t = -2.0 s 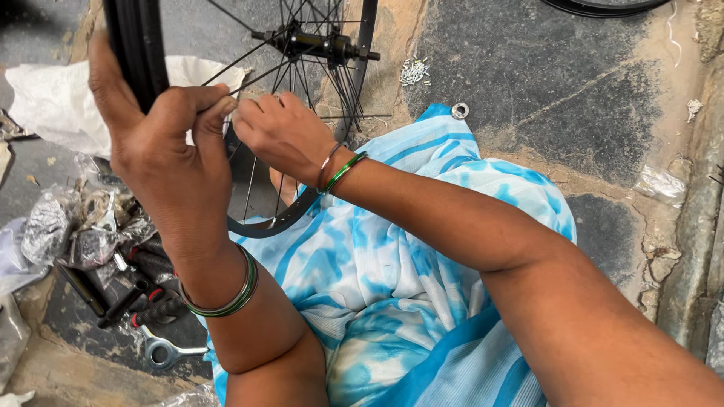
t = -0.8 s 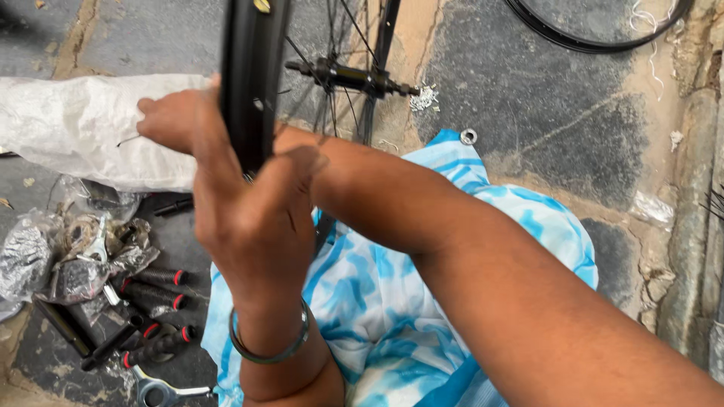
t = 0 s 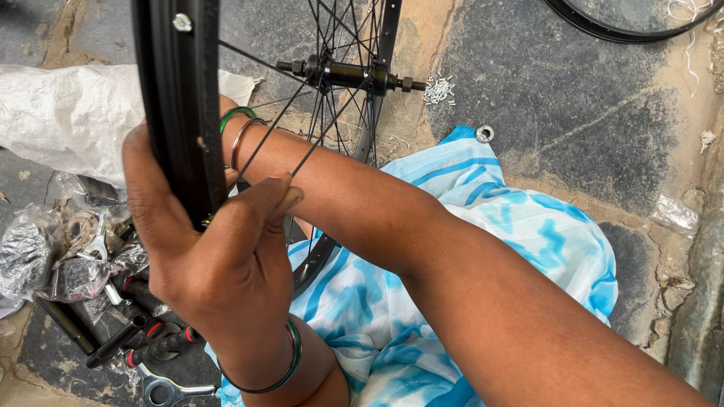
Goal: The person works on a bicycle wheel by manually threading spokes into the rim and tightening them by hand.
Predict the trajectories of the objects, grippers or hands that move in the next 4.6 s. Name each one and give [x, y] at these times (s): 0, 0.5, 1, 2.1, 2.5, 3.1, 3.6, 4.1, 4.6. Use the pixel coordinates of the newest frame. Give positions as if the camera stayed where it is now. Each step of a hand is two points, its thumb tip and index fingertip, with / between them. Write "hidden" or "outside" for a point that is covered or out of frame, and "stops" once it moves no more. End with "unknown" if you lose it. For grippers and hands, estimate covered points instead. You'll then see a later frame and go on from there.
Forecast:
black spoked bicycle wheel: [342, 74] [345, 70] [352, 67] [357, 67] [357, 67] [353, 68] [353, 71] [355, 90] [368, 99]
thin black spoke: hidden hidden [204, 99] [198, 102] [198, 112] [198, 108] [225, 101] [267, 121] [284, 119]
left hand: [305, 186]/[279, 188] [295, 187]/[279, 180] [293, 196]/[276, 183] [300, 203]/[274, 182] [298, 192]/[278, 183] [299, 199]/[273, 180] [282, 188]/[264, 172] [300, 185]/[286, 188] [312, 190]/[295, 192]
right hand: [169, 137]/[189, 142] [187, 120]/[205, 117] [224, 93]/[216, 86] [232, 107]/[234, 106] [224, 109]/[226, 108] [224, 110]/[227, 107] [259, 108]/[260, 104] [270, 141]/[289, 124] [328, 180]/[298, 128]

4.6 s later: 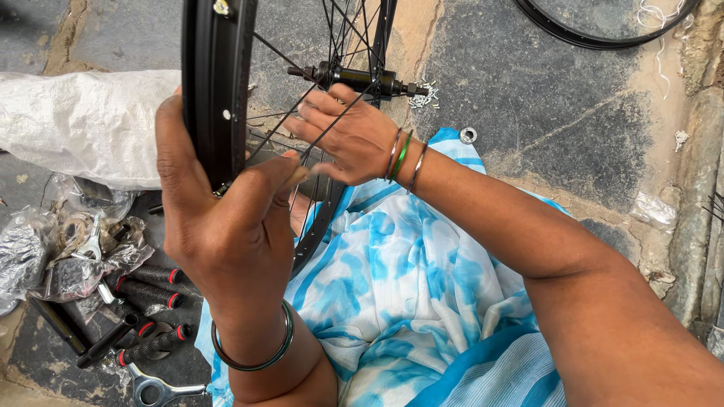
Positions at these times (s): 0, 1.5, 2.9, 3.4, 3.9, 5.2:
black spoked bicycle wheel: [352, 79] [360, 78] [347, 102] [345, 106] stops
thin black spoke: [277, 114] [406, 98] hidden hidden hidden hidden
left hand: [303, 164]/[287, 165] [302, 145]/[278, 155] [250, 153]/[237, 151] [247, 127]/[231, 140] [264, 144]/[248, 150] [293, 154]/[274, 160]
right hand: [320, 173]/[291, 123] [434, 110]/[425, 109] [556, 232]/[560, 215] [538, 226]/[531, 205] [482, 188]/[467, 166] [371, 103]/[367, 101]

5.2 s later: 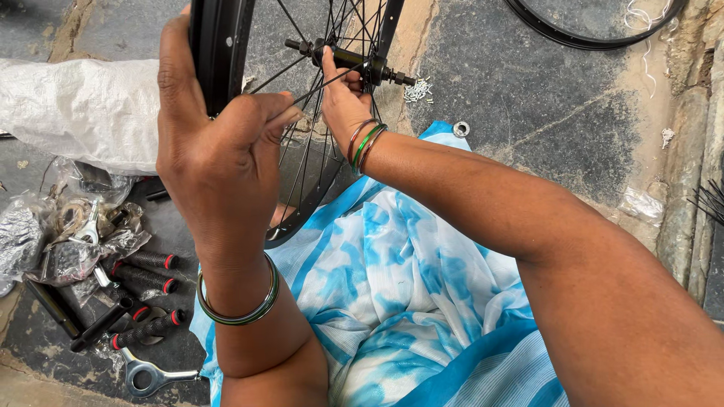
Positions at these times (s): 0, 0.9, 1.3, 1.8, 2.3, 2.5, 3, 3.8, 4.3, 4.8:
black spoked bicycle wheel: [345, 60] [357, 54] [359, 52] [319, 69] [293, 88] [282, 85] [327, 58] [337, 39] [313, 83] [306, 112]
small silver spoke nipple: hidden hidden hidden hidden hidden hidden hidden hidden [423, 64] [278, 150]
left hand: [296, 103]/[277, 108] [261, 115]/[255, 96] [264, 116]/[259, 98] [319, 143]/[284, 110] [262, 117]/[276, 76] [259, 121]/[284, 94] [223, 125]/[237, 102] [237, 152]/[248, 131] [307, 143]/[313, 101] [313, 151]/[322, 110]
right hand: [370, 88]/[367, 87] [337, 184]/[324, 164] [333, 173]/[320, 163] [335, 65]/[313, 59] [318, 91]/[304, 97] [313, 101]/[297, 103] [497, 39]/[487, 51] [436, 97]/[441, 95] [440, 60]/[434, 48] [287, 133]/[216, 99]

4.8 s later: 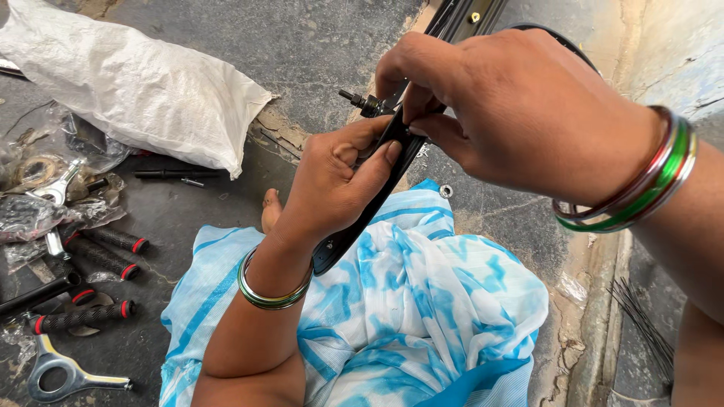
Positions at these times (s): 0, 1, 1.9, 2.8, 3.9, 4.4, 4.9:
black spoked bicycle wheel: [398, 119] [406, 117] [395, 111] [414, 100] [396, 100] [397, 92] [390, 88]
small silver spoke nipple: [409, 131] hidden hidden [392, 129] [374, 120] [390, 90] [402, 65]
left hand: [395, 150]/[408, 122] [393, 156]/[380, 137] [372, 120]/[375, 132] [392, 140]/[389, 117] [342, 185]/[343, 178] [338, 188]/[356, 168] [351, 172]/[365, 155]
right hand: [414, 122]/[391, 75] [373, 136]/[392, 129] [427, 103]/[416, 96] [386, 138]/[392, 135] [379, 130]/[399, 107] [385, 96]/[392, 95] [400, 73]/[380, 65]

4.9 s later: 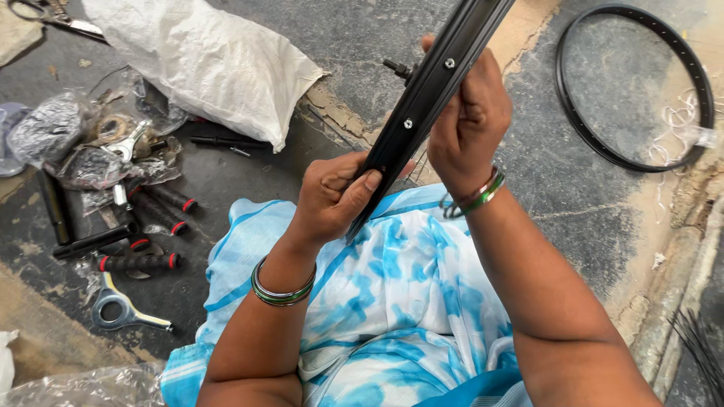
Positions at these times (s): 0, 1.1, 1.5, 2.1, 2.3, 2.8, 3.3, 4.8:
black spoked bicycle wheel: [432, 88] [468, 88] [474, 73] [463, 94] [453, 106] [437, 110] [423, 124] [418, 124]
small silver spoke nipple: [449, 63] [426, 7] outside [477, 32] [488, 32] [498, 36] [500, 36] [504, 43]
small silver spoke nipple: hidden hidden hidden [498, 125] [507, 167] hidden hidden [364, 199]
left hand: [380, 176]/[397, 158] [381, 98]/[384, 87] [384, 135]/[366, 134] [398, 164]/[412, 140] [403, 165]/[422, 144] [403, 169]/[419, 153] [409, 172]/[425, 145] [416, 187]/[420, 159]
right hand: [446, 72]/[424, 62] [494, 164]/[493, 164] [459, 173]/[464, 171] [504, 125]/[506, 119] [543, 158]/[539, 149] [426, 184]/[408, 172] [422, 151]/[395, 104] [398, 190]/[363, 128]

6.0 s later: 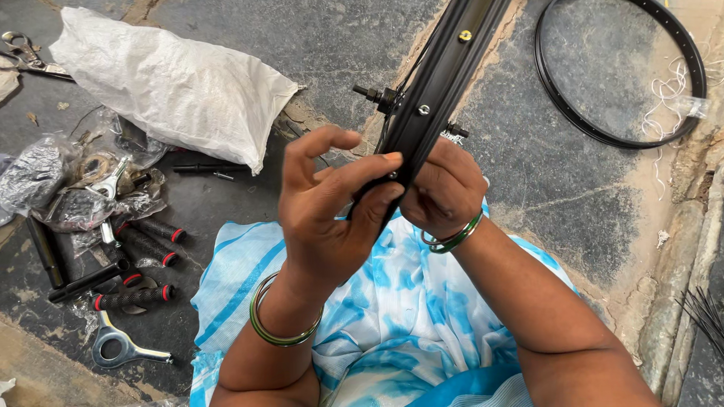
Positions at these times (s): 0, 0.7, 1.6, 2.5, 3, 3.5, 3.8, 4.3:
black spoked bicycle wheel: [413, 111] [418, 108] [416, 104] [416, 117] [392, 97] [430, 93] [433, 79] [441, 83]
small silver spoke nipple: [465, 36] [456, 31] [466, 13] hidden hidden hidden hidden hidden
small silver spoke nipple: [393, 174] [390, 170] [395, 151] [381, 142] [410, 49] hidden hidden hidden
left hand: [392, 178]/[391, 158] [375, 174]/[388, 153] [377, 160]/[383, 147] [359, 197]/[351, 134] [375, 194]/[364, 147] [342, 128]/[308, 56] [314, 117]/[300, 48] [315, 124]/[299, 61]
right hand: [402, 161]/[397, 158] [384, 169]/[390, 167] [389, 158]/[413, 141] [390, 139]/[387, 128] [407, 66]/[427, 60] [408, 189]/[410, 175] [384, 148]/[411, 125] [442, 158]/[428, 159]

